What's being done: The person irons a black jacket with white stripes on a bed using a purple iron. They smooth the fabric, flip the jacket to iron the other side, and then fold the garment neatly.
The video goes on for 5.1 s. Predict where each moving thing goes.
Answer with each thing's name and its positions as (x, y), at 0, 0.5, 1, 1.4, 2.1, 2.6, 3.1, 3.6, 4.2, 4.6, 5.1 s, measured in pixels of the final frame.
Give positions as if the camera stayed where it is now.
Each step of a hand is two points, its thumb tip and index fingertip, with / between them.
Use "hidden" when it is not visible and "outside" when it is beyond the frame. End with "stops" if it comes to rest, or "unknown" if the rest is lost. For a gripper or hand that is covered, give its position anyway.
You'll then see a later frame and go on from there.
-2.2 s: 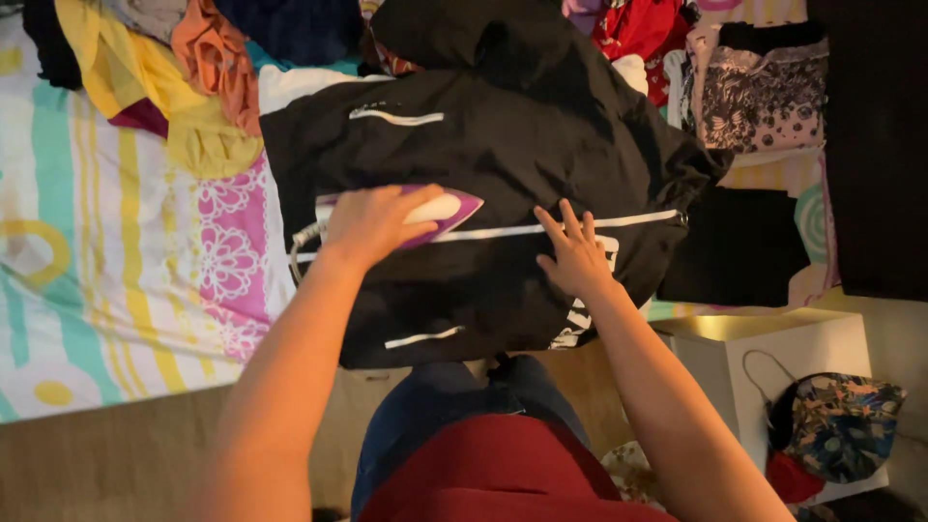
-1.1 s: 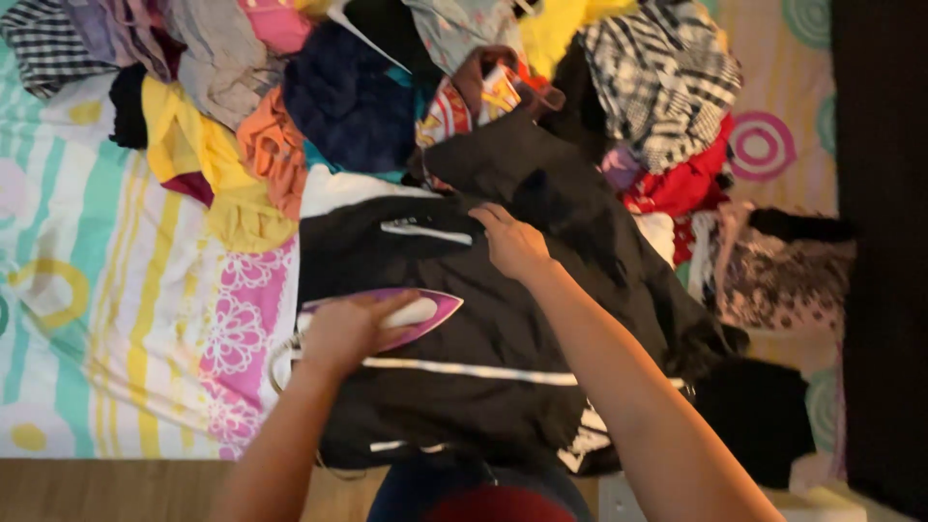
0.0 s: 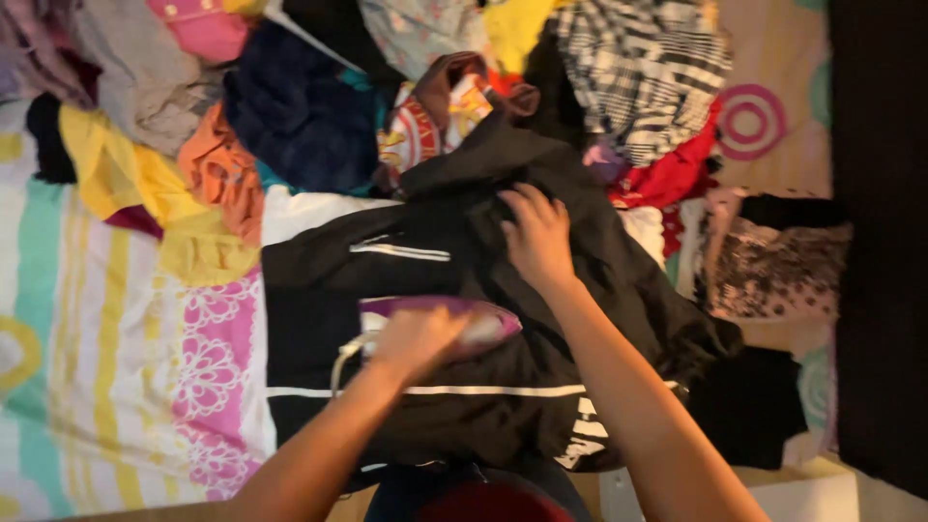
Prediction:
purple and white iron: (438, 328) (483, 348) (546, 341) (560, 289) (585, 324) (587, 296) (585, 238) (599, 265) (511, 281) (445, 298) (374, 318)
black jacket with white stripes: (478, 334) (482, 316) (491, 321) (486, 309) (464, 329) (472, 342) (469, 327) (473, 325) (494, 319) stops
left hand: (467, 345)/(481, 316) (500, 365)/(510, 329) (555, 353)/(559, 318) (569, 287)/(555, 256) (589, 336)/(591, 299) (596, 304)/(590, 269) (602, 245)/(589, 213) (624, 273)/(617, 237) (529, 266)/(509, 239) (474, 301)/(450, 264) (397, 308)/(373, 283)
right hand: (507, 230)/(504, 201) (636, 281)/(652, 274) (685, 273)/(691, 274) (664, 249)/(653, 258) (641, 216)/(633, 235) (658, 215)/(659, 215) (664, 278)/(657, 279) (686, 298)/(687, 294) (626, 333)/(637, 300) (564, 336)/(573, 297) (555, 339)/(566, 300)

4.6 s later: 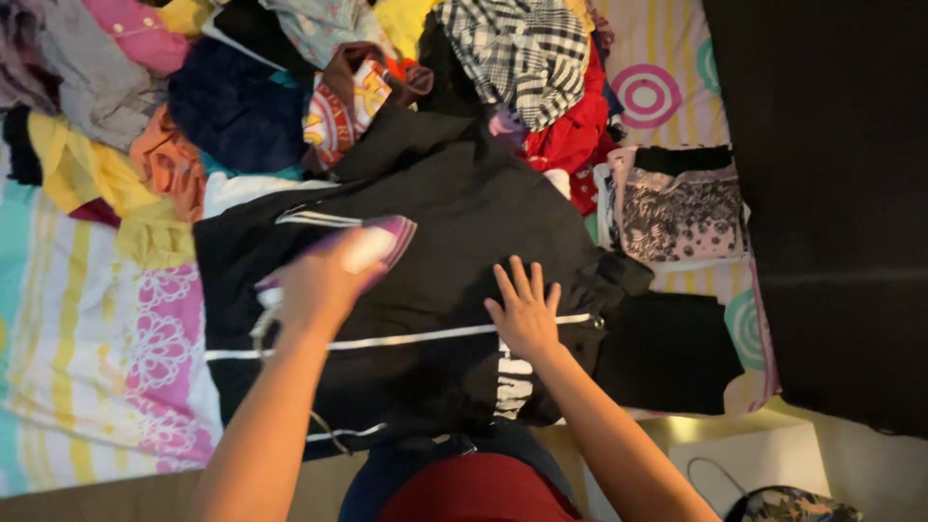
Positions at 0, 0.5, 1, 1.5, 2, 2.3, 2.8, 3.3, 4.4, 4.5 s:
purple and white iron: (342, 261) (285, 288) (244, 291) (181, 306) (172, 310) (157, 319) stops
black jacket with white stripes: (418, 293) (418, 293) (418, 293) (418, 293) (409, 300) (426, 302) (421, 298) (432, 309) (415, 309) (412, 304)
left hand: (380, 269)/(357, 236) (316, 283)/(293, 260) (277, 280)/(257, 260) (214, 295)/(185, 275) (193, 296)/(161, 286) (213, 264)/(199, 241) (297, 232)/(278, 216) (297, 232)/(277, 226) (312, 290)/(292, 261) (279, 284)/(243, 259)
right hand: (490, 310)/(495, 271) (485, 315)/(495, 277) (488, 328)/(492, 283) (380, 342)/(386, 300) (327, 223)/(343, 216) (336, 212)/(345, 225) (330, 216)/(341, 221) (418, 235)/(425, 241) (577, 258)/(595, 248) (574, 259)/(598, 262)

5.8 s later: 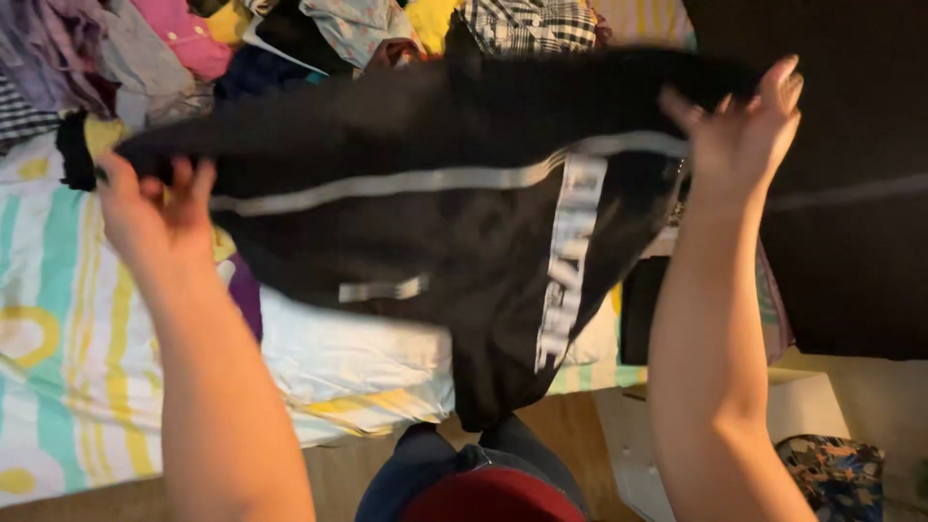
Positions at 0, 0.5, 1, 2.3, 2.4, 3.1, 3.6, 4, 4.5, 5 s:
black jacket with white stripes: (464, 196) (475, 121) (462, 244) (475, 262) (478, 262) (473, 256) (457, 259) (472, 245) (489, 241) (490, 251)
left hand: (99, 162)/(115, 153) (140, 202)/(125, 186) (249, 320)/(230, 332) (319, 282)/(282, 282) (320, 279)/(283, 271) (345, 275)/(325, 253) (514, 270)/(512, 234) (483, 211)/(473, 200) (337, 279)/(370, 277) (352, 300)/(319, 257)
right hand: (795, 62)/(775, 62) (814, 159)/(803, 145) (658, 305)/(670, 315) (643, 292)/(653, 299) (641, 289)/(651, 294) (563, 275)/(580, 245) (542, 179)/(560, 156) (535, 139)/(537, 132) (494, 324)/(475, 300) (588, 316)/(568, 280)

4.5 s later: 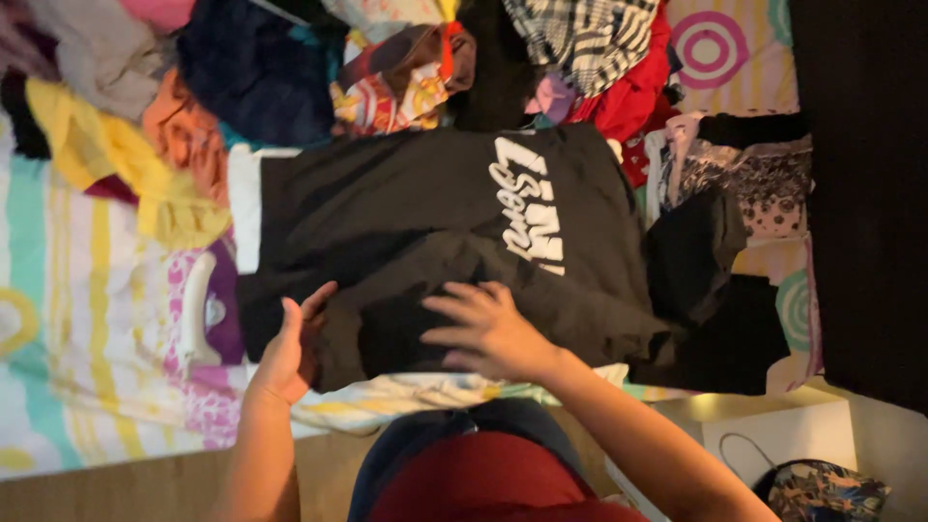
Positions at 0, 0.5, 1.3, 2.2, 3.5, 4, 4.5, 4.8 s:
purple and white iron: (210, 307) (210, 307) (210, 307) (229, 316) (327, 333) (466, 345) (532, 382) (528, 370)
black jacket with white stripes: (464, 258) (464, 270) (455, 270) (455, 270) (455, 270) (455, 270) (457, 276) (458, 278)
left hand: (291, 299)/(335, 289) (307, 321)/(275, 271) (370, 346)/(356, 310) (227, 327)/(192, 294) (339, 320)/(305, 315) (485, 356)/(477, 321) (558, 392)/(558, 354) (557, 371)/(551, 338)
right hand: (454, 364)/(433, 338) (564, 350)/(544, 314) (499, 333)/(501, 292) (419, 357)/(407, 318) (571, 380)/(592, 337) (622, 380)/(583, 361) (621, 385)/(606, 376) (623, 381)/(615, 378)

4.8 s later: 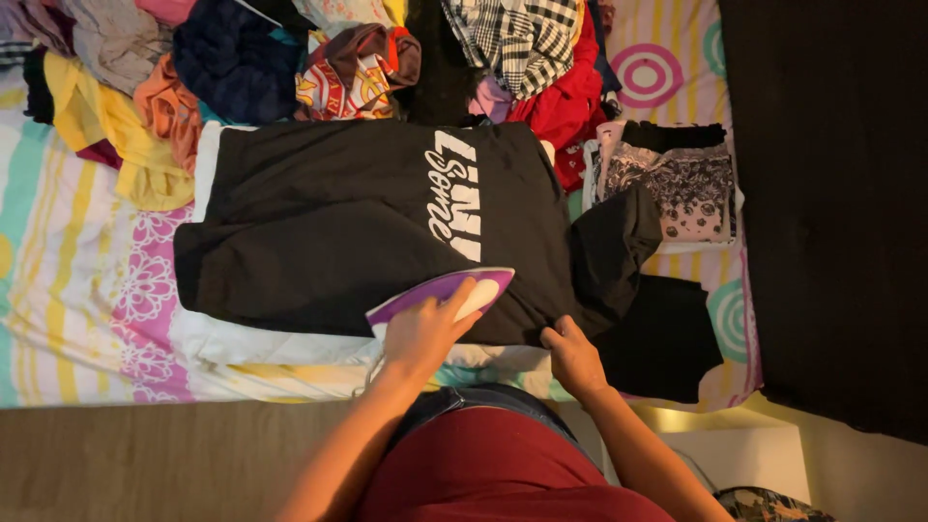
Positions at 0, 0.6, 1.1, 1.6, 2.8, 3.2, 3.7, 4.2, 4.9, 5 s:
purple and white iron: (441, 303) (227, 268) (270, 270) (284, 261) (157, 300) stops
black jacket with white stripes: (399, 235) (399, 239) (397, 217) (397, 217) (397, 217) (385, 244) (399, 229) (408, 255) stops
left hand: (476, 314)/(469, 280) (269, 276)/(225, 260) (300, 282)/(308, 260) (302, 287)/(316, 264) (211, 185)/(200, 167) (318, 162)/(298, 131) (282, 155)/(271, 139) (245, 231)/(250, 216) (276, 237)/(291, 217) (329, 217)/(344, 200)
right hand: (555, 347)/(547, 342) (542, 336)/(531, 324) (452, 299)/(445, 267) (397, 276)/(408, 235) (470, 236)/(478, 204) (516, 158)/(542, 134) (532, 119)/(548, 121) (556, 266)/(564, 256) (510, 274)/(534, 264) (498, 256)/(516, 252)

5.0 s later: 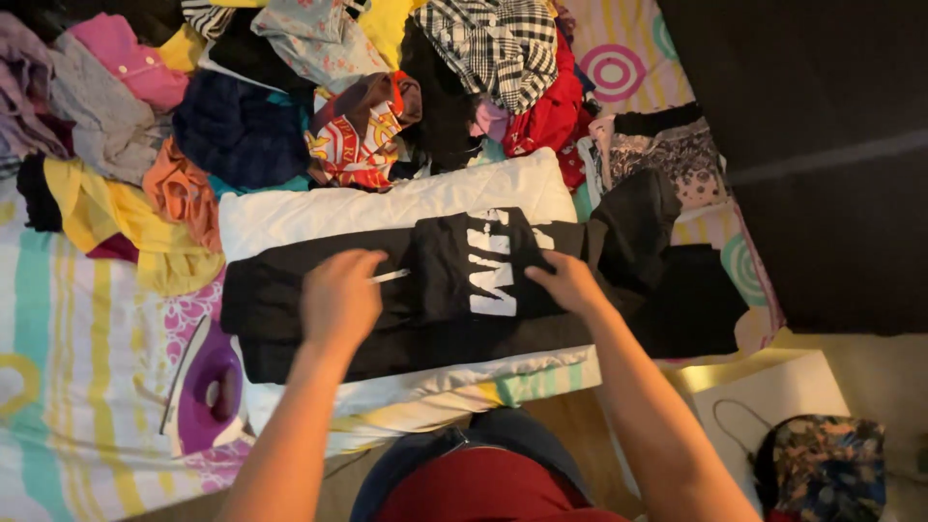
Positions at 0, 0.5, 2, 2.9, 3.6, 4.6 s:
black jacket with white stripes: (438, 297) (436, 306) (458, 307) (434, 322) (455, 310) (473, 312)
left hand: (373, 277)/(384, 257) (472, 243)/(468, 236) (402, 285)/(391, 254) (427, 292)/(391, 261) (438, 268)/(424, 257) (314, 313)/(258, 312)
right hand: (527, 275)/(541, 266) (523, 307)/(521, 297) (579, 234)/(569, 226) (632, 240)/(626, 233) (611, 247)/(604, 239) (502, 319)/(499, 283)

